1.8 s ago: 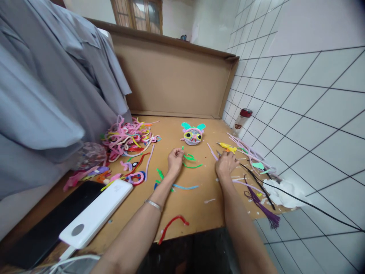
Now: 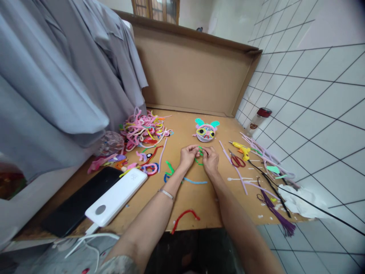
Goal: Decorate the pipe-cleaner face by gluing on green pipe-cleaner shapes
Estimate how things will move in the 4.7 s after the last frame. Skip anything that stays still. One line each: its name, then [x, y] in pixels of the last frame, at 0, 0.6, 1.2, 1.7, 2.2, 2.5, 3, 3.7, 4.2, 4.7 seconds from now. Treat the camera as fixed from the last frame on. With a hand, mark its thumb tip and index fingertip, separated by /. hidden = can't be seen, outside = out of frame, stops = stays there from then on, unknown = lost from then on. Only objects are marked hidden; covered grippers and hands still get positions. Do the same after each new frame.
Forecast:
green pipe cleaner: [200, 151] [197, 147] [201, 148] [193, 141] [199, 131] stops
left hand: [201, 148]/[199, 147] [194, 144]/[192, 145] [198, 147]/[197, 149] [191, 141]/[189, 143] [196, 130]/[194, 132] stops
right hand: [204, 151]/[199, 148] [198, 152]/[199, 142] [202, 149]/[202, 144] [202, 150]/[202, 144] [208, 135]/[210, 129] [206, 133]/[207, 126] [204, 135]/[205, 128] [205, 134]/[202, 130] stops

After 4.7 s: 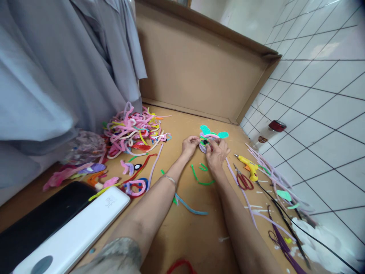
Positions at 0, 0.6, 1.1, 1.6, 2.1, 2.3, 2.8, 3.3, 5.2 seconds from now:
green pipe cleaner: [204, 142] [204, 142] [204, 142] [205, 149] [196, 168] [197, 172] [198, 165] [188, 166] [177, 167]
light blue pipe cleaner: [192, 209] [192, 209] [192, 209] [192, 209] [192, 209] [192, 209] [192, 209] [192, 209] [204, 205]
folded green pipe cleaner: [176, 199] [176, 199] [176, 199] [176, 199] [176, 199] [176, 199] [176, 199] [176, 199] [200, 182]
left hand: [201, 140]/[199, 140] [202, 142]/[200, 142] [202, 141]/[197, 140] [204, 151]/[199, 147] [194, 165]/[192, 164] [195, 166]/[195, 169] [190, 163]/[189, 168] [187, 156]/[183, 160] [175, 148]/[176, 152]
right hand: [209, 145]/[207, 141] [209, 146]/[207, 141] [209, 146]/[210, 140] [211, 150]/[205, 146] [201, 169]/[197, 169] [201, 169]/[198, 168] [204, 169]/[203, 171] [192, 173]/[191, 176] [197, 175]/[197, 174]

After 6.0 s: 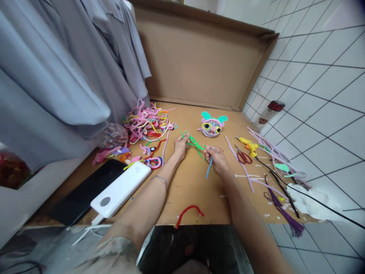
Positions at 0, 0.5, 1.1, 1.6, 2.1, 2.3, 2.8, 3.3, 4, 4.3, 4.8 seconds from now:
green pipe cleaner: [189, 142] [189, 142] [193, 144] [194, 144] [200, 143] [203, 145] [203, 143] [202, 143] [203, 136] stops
light blue pipe cleaner: [209, 167] [206, 171] [205, 172] [206, 171] [211, 178] stops
folded green pipe cleaner: [197, 145] [196, 144] [199, 148] [201, 150] [202, 152] [200, 151] [199, 152] [198, 152] [202, 151] [199, 151] [199, 150]
left hand: [191, 132]/[188, 139] [192, 132]/[189, 140] [199, 139]/[197, 144] [198, 139]/[195, 145] [202, 141]/[201, 142] [202, 140]/[201, 144] [200, 138]/[198, 143] [198, 135]/[198, 141] [202, 137]/[205, 149] [203, 139]/[202, 149] [201, 140]/[198, 143]
right hand: [204, 145]/[205, 152] [200, 151]/[201, 154] [199, 150]/[200, 152] [208, 145]/[209, 149] [201, 150]/[203, 153] [201, 150]/[204, 153] [204, 147]/[207, 151] [200, 151]/[206, 152] [204, 147]/[210, 150] [198, 150]/[204, 152] [201, 153]/[203, 153]

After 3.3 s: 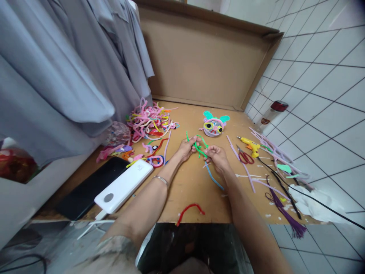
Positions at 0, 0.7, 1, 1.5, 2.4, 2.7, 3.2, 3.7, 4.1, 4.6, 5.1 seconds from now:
red-handled scissors: [245, 157] [245, 157] [245, 157] [245, 157] [240, 152] [241, 150] [197, 142] [204, 149] [206, 148] [219, 140] [219, 141]
green pipe cleaner: [204, 142] [205, 136] [204, 136] [203, 137] [201, 142] [200, 141] [192, 137] [198, 141] [200, 142] [206, 144] [208, 146]
folded green pipe cleaner: [200, 151] [204, 150] [201, 150] [201, 149] [199, 153] [195, 151] [188, 148] [193, 152] [194, 152] [197, 153] [199, 155]
left hand: [199, 135]/[199, 141] [204, 136]/[206, 148] [205, 138]/[204, 148] [203, 139]/[200, 142] [198, 138]/[198, 138] [199, 138]/[200, 138] [192, 135]/[192, 137] [197, 142]/[198, 145] [198, 143]/[199, 147] [206, 143]/[205, 148] [207, 144]/[207, 151]
right hand: [202, 150]/[207, 151] [206, 147]/[211, 149] [200, 149]/[205, 151] [203, 152]/[204, 152] [237, 153]/[235, 153] [243, 152]/[245, 152] [194, 143]/[195, 140] [201, 143]/[199, 149] [200, 145]/[201, 149] [209, 143]/[217, 137] [210, 143]/[216, 138]

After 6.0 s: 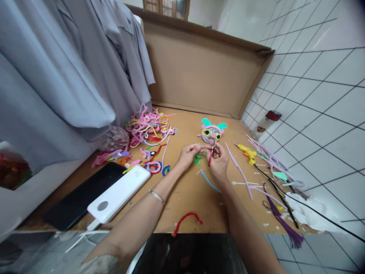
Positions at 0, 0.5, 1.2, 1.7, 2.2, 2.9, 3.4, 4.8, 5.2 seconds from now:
red-handled scissors: [212, 152] [206, 155] [207, 153] [211, 154] [213, 153] [204, 157] [207, 157] [207, 157] [198, 160]
green pipe cleaner: [202, 151] [203, 148] [194, 150] [196, 150] [204, 155] [193, 141] [200, 145] [197, 145] [186, 140]
left hand: [203, 146]/[203, 150] [204, 147]/[205, 147] [188, 139]/[188, 140] [190, 141]/[189, 140] [203, 154]/[204, 160] [188, 141]/[191, 145] [196, 146]/[200, 145] [192, 145]/[196, 144] [182, 140]/[185, 141]
right hand: [206, 151]/[210, 144] [198, 154]/[203, 146] [198, 154]/[203, 151] [203, 154]/[207, 150] [205, 153]/[208, 149] [203, 153]/[198, 158] [204, 151]/[199, 156] [197, 156]/[202, 160] [191, 166]/[195, 153]

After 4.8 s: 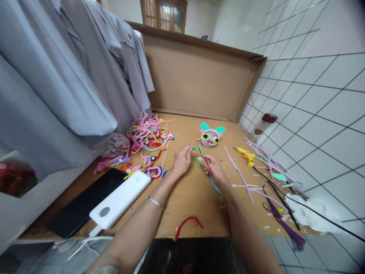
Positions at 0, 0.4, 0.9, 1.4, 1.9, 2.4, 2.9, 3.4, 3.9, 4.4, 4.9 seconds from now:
red-handled scissors: [205, 161] [197, 164] [225, 157] [231, 164] stops
green pipe cleaner: [196, 148] [185, 144] [186, 146] [186, 145] [187, 145] [185, 143] [200, 147] [205, 151] [206, 153] [212, 156] [212, 156]
light blue pipe cleaner: [215, 186] [215, 186] [215, 186] [215, 186] [198, 163] [193, 164] [204, 180] stops
folded green pipe cleaner: [197, 163] [197, 163] [197, 163] [197, 163] [197, 163] [190, 163] [191, 184] stops
thin curved green pipe cleaner: hidden [218, 167] [218, 167] [210, 167] [204, 172] [199, 176] [195, 179] stops
small bent green pipe cleaner: hidden hidden [205, 159] [205, 159] [202, 158] [197, 166] [192, 174] [192, 174] hidden hidden hidden
left hand: [191, 149]/[195, 148] [181, 144]/[184, 145] [183, 146]/[186, 146] [183, 146]/[186, 146] [183, 146]/[186, 146] [180, 144]/[184, 144] [197, 146]/[199, 145] [203, 153]/[203, 149] [203, 154]/[204, 150] [208, 159]/[208, 166] [208, 160]/[208, 167]
right hand: [196, 159]/[201, 163] [190, 170]/[194, 157] [222, 156]/[223, 156] [213, 165]/[213, 165] [202, 156]/[205, 158] [193, 166]/[192, 166] [202, 149]/[199, 155] [204, 151]/[201, 151] [205, 152]/[204, 153] [215, 147]/[214, 152] [218, 147]/[216, 151]

